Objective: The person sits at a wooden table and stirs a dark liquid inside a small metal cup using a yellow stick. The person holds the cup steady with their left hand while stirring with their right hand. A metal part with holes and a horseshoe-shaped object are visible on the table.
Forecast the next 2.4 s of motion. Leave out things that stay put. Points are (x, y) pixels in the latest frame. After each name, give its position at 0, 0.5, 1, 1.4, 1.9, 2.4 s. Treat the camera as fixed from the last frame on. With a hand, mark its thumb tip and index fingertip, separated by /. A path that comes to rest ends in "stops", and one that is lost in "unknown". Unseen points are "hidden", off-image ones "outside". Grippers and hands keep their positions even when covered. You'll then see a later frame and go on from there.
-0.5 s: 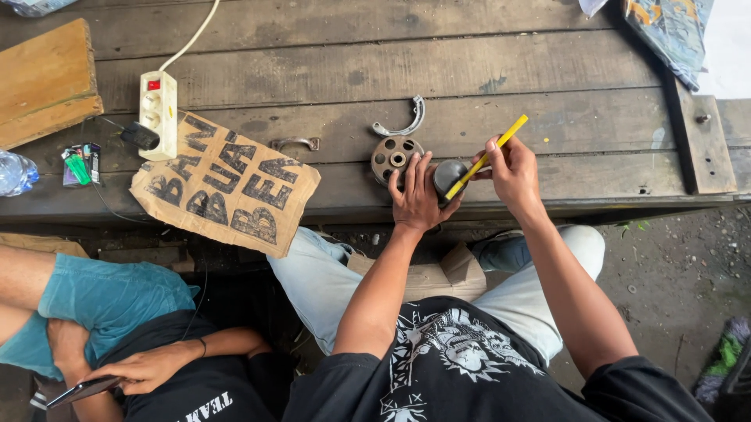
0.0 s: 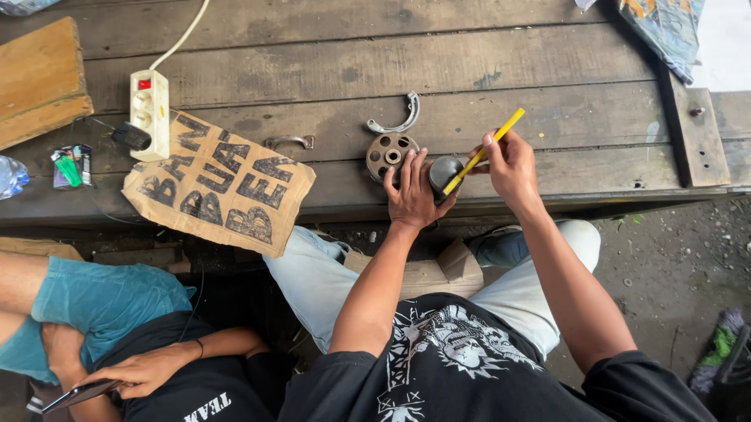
yellow stick: (483, 151) (481, 151) (482, 147) (490, 139) stops
right hand: (489, 134)/(483, 141) (485, 135)/(481, 139) (488, 133)/(484, 137) (499, 122)/(491, 127) (502, 125)/(495, 130) (496, 125)/(490, 130)

